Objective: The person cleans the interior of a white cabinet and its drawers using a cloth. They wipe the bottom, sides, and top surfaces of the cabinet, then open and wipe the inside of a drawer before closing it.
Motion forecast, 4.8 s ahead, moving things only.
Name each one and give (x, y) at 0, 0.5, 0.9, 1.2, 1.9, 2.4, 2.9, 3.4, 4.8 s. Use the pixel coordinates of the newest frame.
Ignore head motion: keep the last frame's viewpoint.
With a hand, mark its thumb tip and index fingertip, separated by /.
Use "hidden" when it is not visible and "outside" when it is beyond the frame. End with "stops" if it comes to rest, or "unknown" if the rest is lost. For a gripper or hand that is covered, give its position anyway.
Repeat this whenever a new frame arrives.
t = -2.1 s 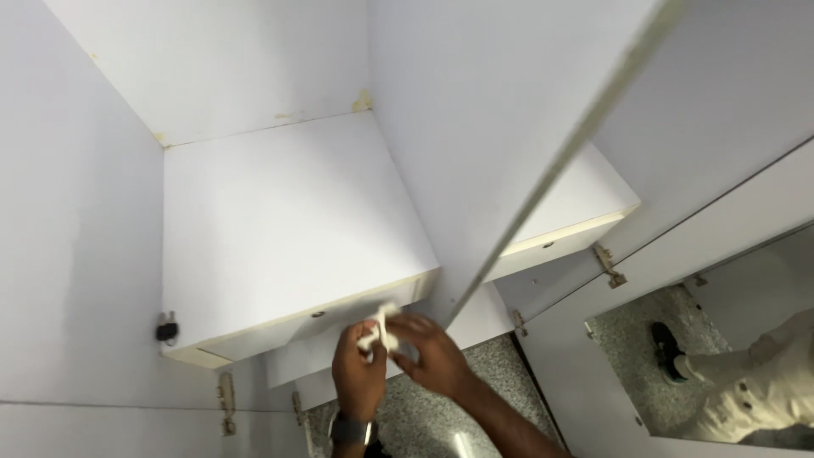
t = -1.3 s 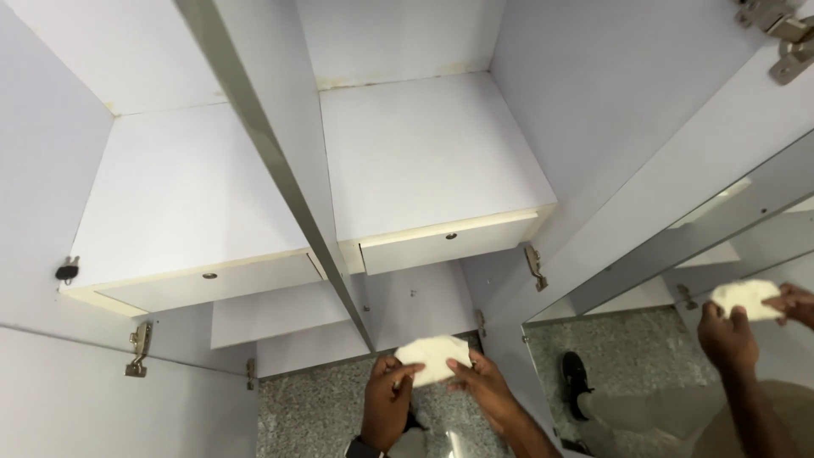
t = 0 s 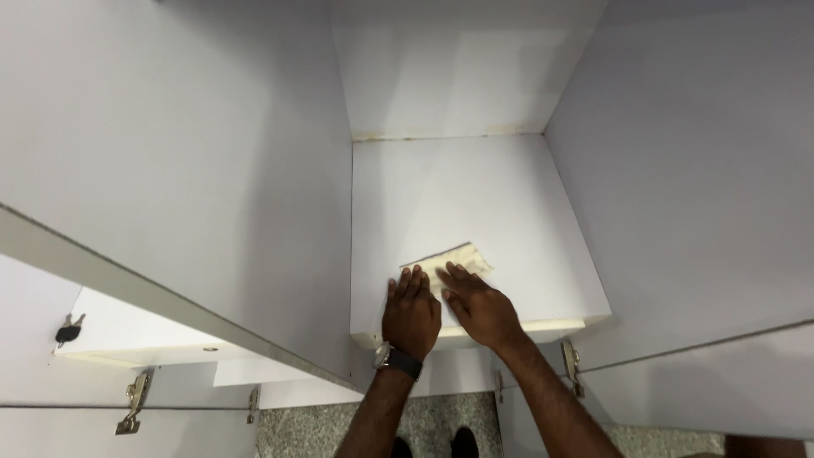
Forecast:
cream cleaning cloth: (448, 266) (402, 208) (387, 177) (445, 181) (547, 213) (540, 255) (427, 271) (380, 299) (569, 335)
left hand: (434, 297)/(424, 278) (397, 231)/(382, 219) (384, 192)/(368, 180) (439, 196)/(429, 187) (542, 227)/(534, 214) (538, 281)/(524, 271) (415, 306)/(408, 303) (382, 346)/(376, 318) (549, 354)/(565, 349)
right hand: (448, 295)/(441, 268) (407, 230)/(400, 213) (390, 195)/(383, 182) (448, 200)/(443, 186) (551, 226)/(552, 213) (544, 271)/(549, 262) (431, 292)/(429, 271) (388, 331)/(375, 311) (590, 353)/(596, 340)

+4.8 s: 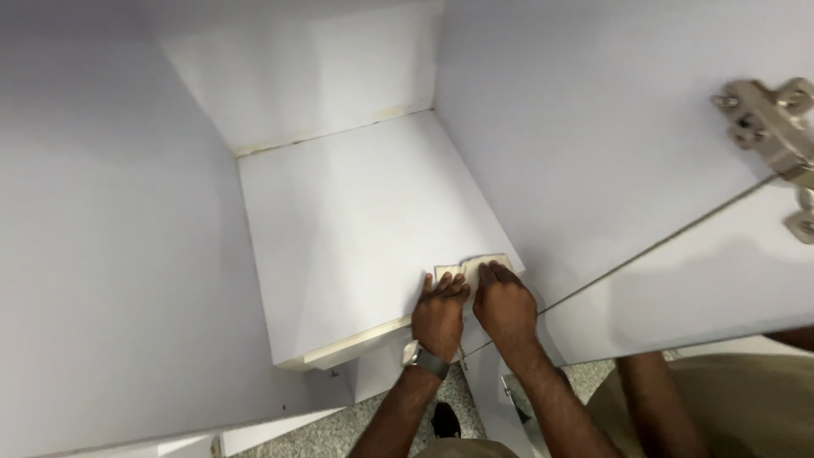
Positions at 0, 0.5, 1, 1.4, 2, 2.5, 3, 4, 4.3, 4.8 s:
cream cleaning cloth: (472, 270) (334, 313) (290, 288) stops
white drawer with keyhole: (397, 336) (397, 336) (397, 336) (397, 336) (398, 324) (397, 323) (396, 323) (403, 319) (405, 315) (409, 333)
left hand: (453, 300)/(466, 288) (322, 356)/(330, 341) (285, 329)/(277, 308) (296, 367)/(293, 340) (325, 373)/(293, 368) (322, 370)/(291, 365) (330, 380)/(291, 367) (289, 384)/(324, 357) (303, 375)/(332, 360) (310, 391)/(336, 374)
right hand: (484, 286)/(486, 272) (347, 329)/(342, 310) (294, 306)/(294, 285) (367, 290)/(357, 266) (476, 295)/(493, 269) (476, 292)/(491, 268) (481, 299)/(489, 269) (464, 317)/(451, 298) (470, 314)/(463, 304) (487, 319)/(456, 321)

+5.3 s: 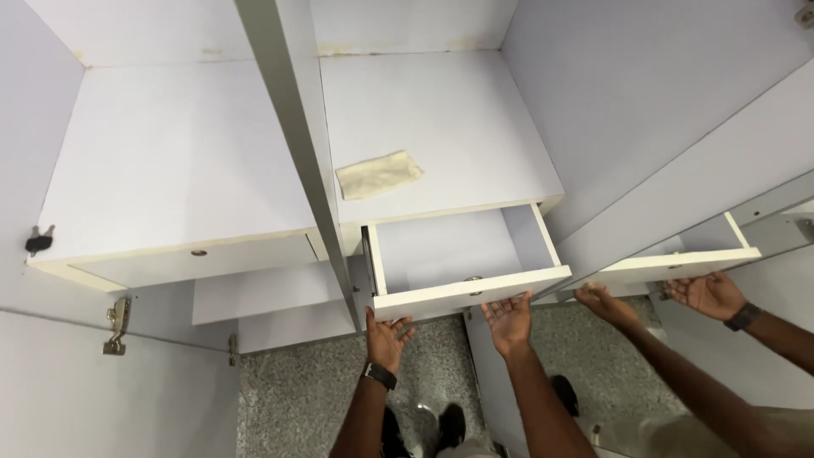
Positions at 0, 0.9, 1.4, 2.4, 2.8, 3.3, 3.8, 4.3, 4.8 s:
cream cleaning cloth: (378, 174) (378, 174) (378, 174) (378, 174) (378, 174) (378, 174) (378, 174) (373, 190) (381, 198)
white drawer with keyhole: (460, 261) (465, 293) (474, 304) (480, 343) (481, 353) (480, 353) (481, 354) stops
left hand: (367, 304)/(392, 302) (441, 347)/(424, 326) (453, 382)/(430, 368) outside outside outside outside (405, 218)/(381, 192) (384, 244)/(381, 209)
right hand: (532, 292)/(505, 286) (496, 327)/(502, 312) (497, 366)/(504, 345) (519, 445)/(522, 430) outside/(524, 455) outside/(523, 445) (507, 456)/(512, 438) (440, 279)/(419, 242) (423, 248)/(396, 212)

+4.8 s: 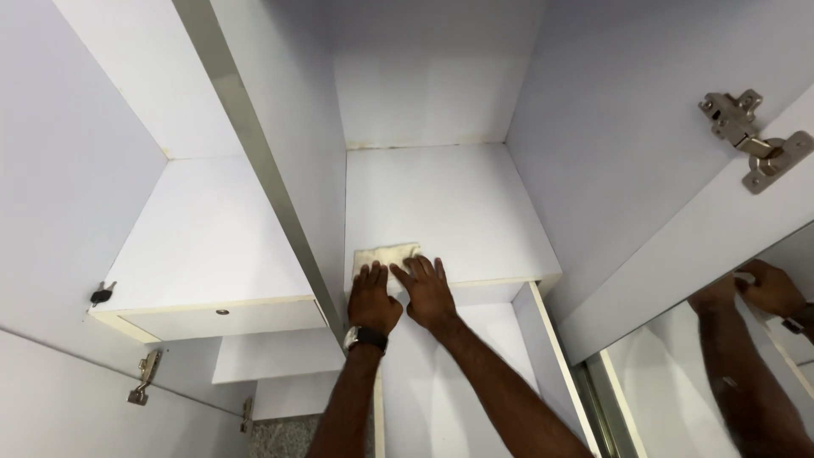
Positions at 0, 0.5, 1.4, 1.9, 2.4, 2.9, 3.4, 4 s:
cream cleaning cloth: (387, 258) (377, 304) (370, 351) (372, 427) outside outside outside outside
left hand: (384, 297)/(382, 266) (364, 351)/(366, 321) (373, 356)/(373, 372) (374, 435)/(374, 451) outside outside outside outside
right hand: (418, 301)/(394, 268) (391, 326)/(385, 314) (377, 361)/(376, 344) (382, 440)/(379, 425) outside outside outside outside

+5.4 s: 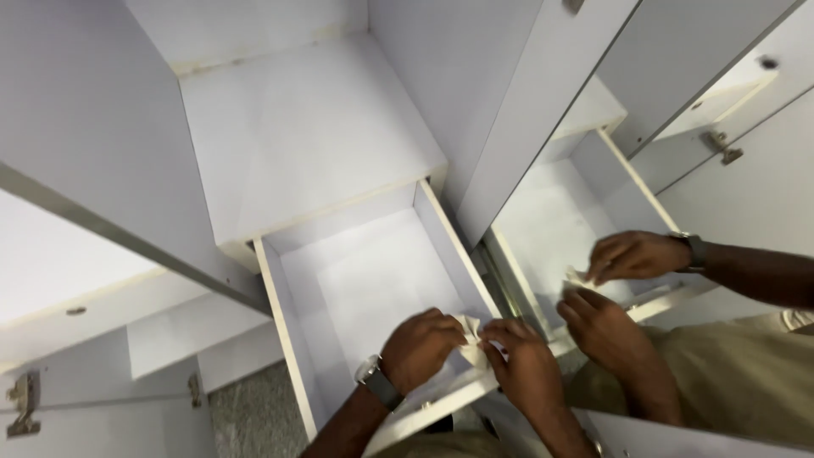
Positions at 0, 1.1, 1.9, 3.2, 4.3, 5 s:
cream cleaning cloth: (471, 340) (472, 322) (379, 243) (320, 267) (339, 337) (401, 292)
left hand: (453, 345)/(463, 348) (457, 324)/(462, 325) (382, 283)/(370, 258) (341, 284)/(323, 273) (352, 362)/(349, 363) (403, 314)/(396, 295)
right hand: (485, 350)/(482, 338) (474, 341)/(471, 332) (396, 282)/(389, 262) (339, 284)/(333, 260) (368, 332)/(359, 320) (419, 298)/(416, 293)

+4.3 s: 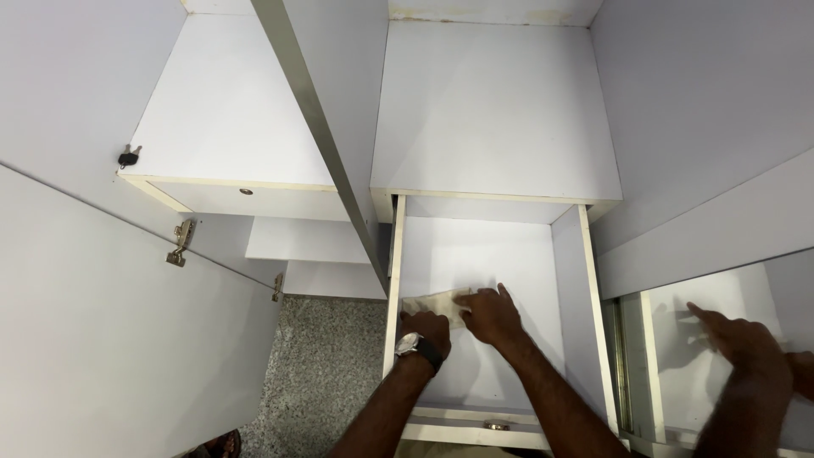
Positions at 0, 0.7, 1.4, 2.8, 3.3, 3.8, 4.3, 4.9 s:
cream cleaning cloth: (435, 308) (504, 296) (536, 344) (446, 402) (485, 397) (452, 420) (498, 421) (539, 420)
left hand: (440, 337)/(435, 336) (496, 316)/(496, 295) (510, 360)/(511, 360) (431, 399)/(428, 393) (465, 406)/(459, 405) (424, 414)/(425, 413) (478, 416)/(477, 413) (534, 419)/(529, 415)
right hand: (462, 318)/(457, 301) (523, 312)/(520, 304) (545, 374)/(546, 375) (470, 402)/(448, 399) (506, 405)/(499, 409) (460, 425)/(451, 414) (515, 425)/(503, 416) (554, 410)/(550, 409)

